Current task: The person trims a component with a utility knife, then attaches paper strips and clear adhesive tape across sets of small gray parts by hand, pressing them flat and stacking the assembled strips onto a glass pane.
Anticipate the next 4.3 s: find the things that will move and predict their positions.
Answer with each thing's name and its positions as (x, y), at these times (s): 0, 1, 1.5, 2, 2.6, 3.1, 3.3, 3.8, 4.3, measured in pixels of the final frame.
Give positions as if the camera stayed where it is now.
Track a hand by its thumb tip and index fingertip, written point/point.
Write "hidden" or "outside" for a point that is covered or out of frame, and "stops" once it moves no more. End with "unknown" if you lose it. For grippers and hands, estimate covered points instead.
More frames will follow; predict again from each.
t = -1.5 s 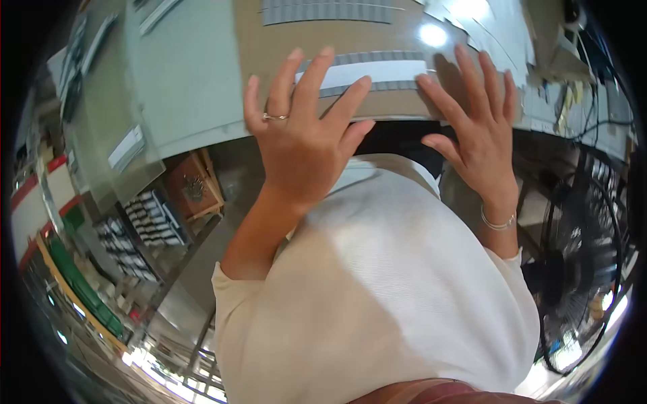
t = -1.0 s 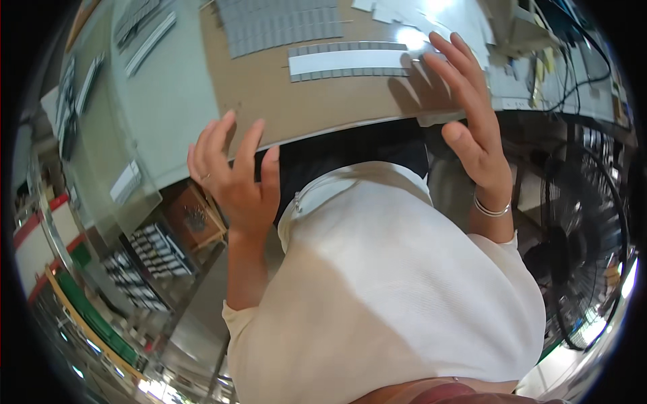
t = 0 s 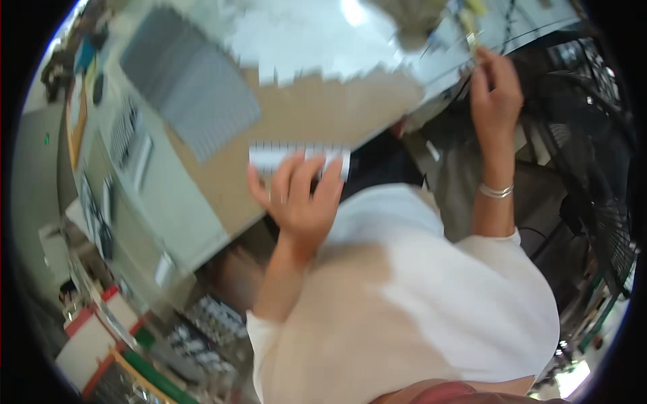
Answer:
gray segmented strip with white paper backing: (299, 162) (226, 104) (214, 117) (203, 139) (202, 125) (202, 117) (246, 108) (254, 146) (267, 197)
yellow-handled utility knife: (471, 36) (470, 44) (240, 139) (230, 115) (271, 123) (208, 161) (292, 181) (322, 215) (479, 58)
left hand: (333, 176)/(335, 164) (198, 88)/(187, 77) (215, 116)/(209, 110) (211, 106)/(201, 109) (248, 112)/(234, 108) (226, 131)/(217, 123) (264, 127)/(259, 117) (307, 156)/(301, 152) (260, 193)/(256, 197)
right hand: (476, 67)/(477, 51) (472, 57)/(462, 8) (290, 134)/(218, 77) (264, 111)/(223, 42) (305, 119)/(265, 66) (259, 151)/(204, 101) (320, 162)/(264, 93) (356, 192)/(297, 136) (470, 83)/(479, 43)

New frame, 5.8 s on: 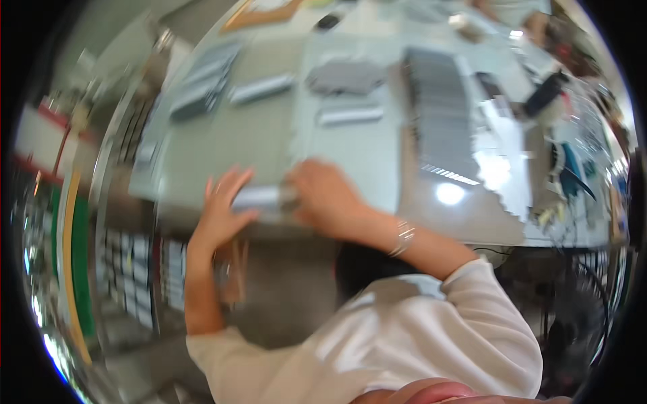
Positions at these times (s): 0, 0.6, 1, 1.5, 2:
left hand: (252, 216)/(249, 172) (258, 217)/(253, 181) (333, 331)/(222, 214) (242, 315)/(125, 191) unknown
right hand: (304, 213)/(291, 178) (336, 227)/(322, 196) (543, 298)/(547, 267) unknown

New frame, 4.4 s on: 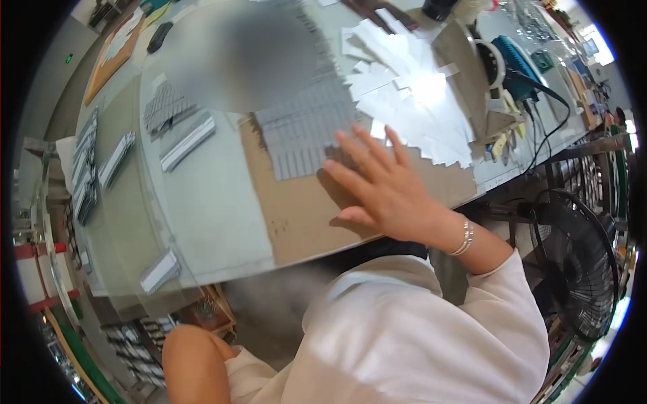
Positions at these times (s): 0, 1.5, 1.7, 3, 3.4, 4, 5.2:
gray segmented strip: (315, 160) (348, 212) stops
white paper strip: hidden (392, 273) (386, 269) (387, 224) (353, 214) stops
right hand: (341, 216)/(335, 166) (430, 249)/(424, 245) (421, 246)/(419, 242) (431, 215)/(422, 205) (394, 192)/(386, 191) (408, 191)/(401, 179) (518, 146)/(511, 145)

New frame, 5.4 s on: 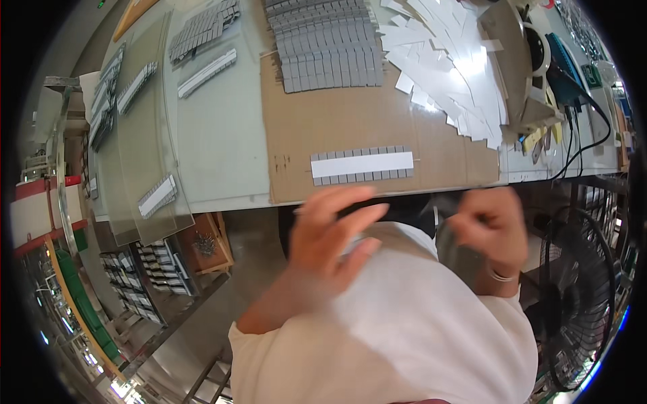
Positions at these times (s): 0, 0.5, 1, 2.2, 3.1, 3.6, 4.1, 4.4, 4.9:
gray segmented strip: (362, 165) (362, 165) (362, 165) (362, 165) (359, 165) (361, 167) (366, 163) (362, 165) (210, 195)
white paper strip: (362, 165) (362, 165) (362, 165) (362, 165) (359, 165) (361, 167) (366, 163) (362, 165) (210, 195)
piece of clear adhesive tape: hidden (373, 239) (371, 231) (394, 216) (362, 170) hidden hidden hidden hidden
left hand: (367, 231)/(373, 207) (349, 237)/(356, 229) (339, 231)/(332, 231) (355, 234)/(347, 232) (318, 181)/(311, 183) (316, 185)/(307, 179) (353, 206)/(361, 178) (300, 221)/(294, 212) (192, 215)/(200, 208)
right hand: (462, 215)/(473, 228) (390, 252)/(408, 251) (403, 240)/(423, 232) (436, 200)/(437, 201) (407, 168)/(420, 167) (439, 172)/(448, 158) (408, 215)/(408, 167) (412, 220)/(410, 167) (385, 194)/(385, 152)

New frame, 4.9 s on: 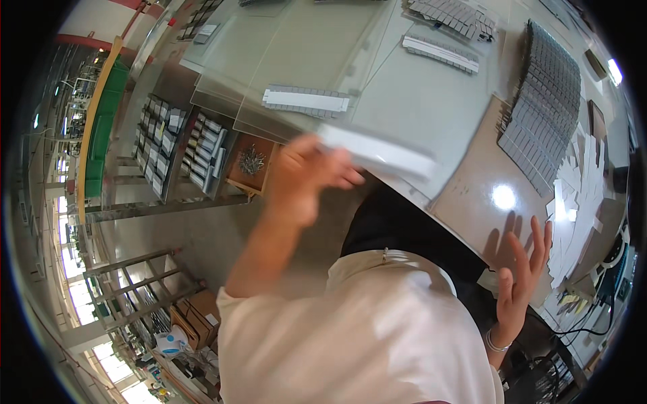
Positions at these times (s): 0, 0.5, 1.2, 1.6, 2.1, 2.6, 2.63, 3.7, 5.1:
gray segmented strip: (377, 153) (307, 99) stops
white paper strip: (377, 153) (307, 99) stops
gray segmented strip: hidden (521, 158) (503, 226) (461, 184) (466, 181) (466, 190) (470, 193) (497, 221) (495, 231)
small bunch of gray segmented strips: hidden (527, 148) (513, 213) (467, 160) (473, 156) (476, 164) (479, 164) (445, 147) (445, 147)
left hand: (345, 153)/(348, 151) (236, 98)/(235, 103) (463, 245)/(496, 234) (454, 198)/(475, 180) (465, 195)/(495, 178) (459, 202)/(491, 186) (457, 203)/(488, 186) (463, 247)/(486, 232) (475, 256)/(490, 250)
right hand: (502, 268)/(511, 237) (501, 217)/(525, 185) (497, 274)/(515, 248) (503, 228)/(510, 219) (490, 203)/(495, 197) (488, 212)/(494, 208) (491, 213)/(498, 210) (570, 248)/(579, 244) (487, 295)/(490, 295)

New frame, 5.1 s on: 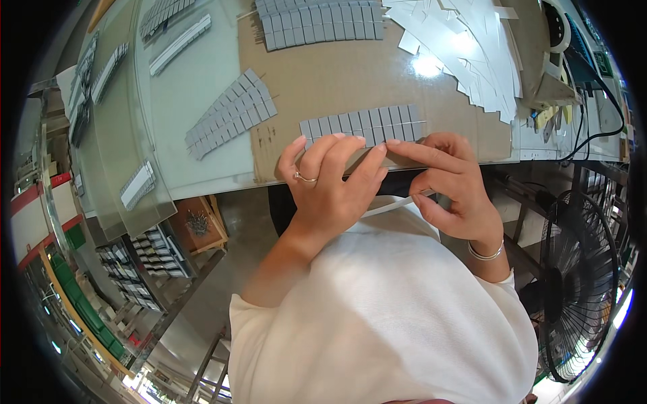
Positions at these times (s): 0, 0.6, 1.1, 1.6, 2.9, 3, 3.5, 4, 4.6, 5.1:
white paper strip: (392, 206) (387, 211) (355, 212) hidden (368, 223) (369, 220) (375, 223) (406, 145) (376, 133) (368, 139)
left hand: (372, 167)/(378, 151) (339, 185)/(344, 176) (324, 171)/(323, 158) (327, 173)/(325, 157) (342, 173)/(350, 156) (342, 172)/(348, 157) (329, 176)/(325, 155) (319, 167)/(312, 154) (320, 168)/(321, 154) (304, 172)/(304, 150)
right hand: (422, 197)/(423, 194) (430, 206)/(430, 203) (378, 203)/(377, 202) unknown

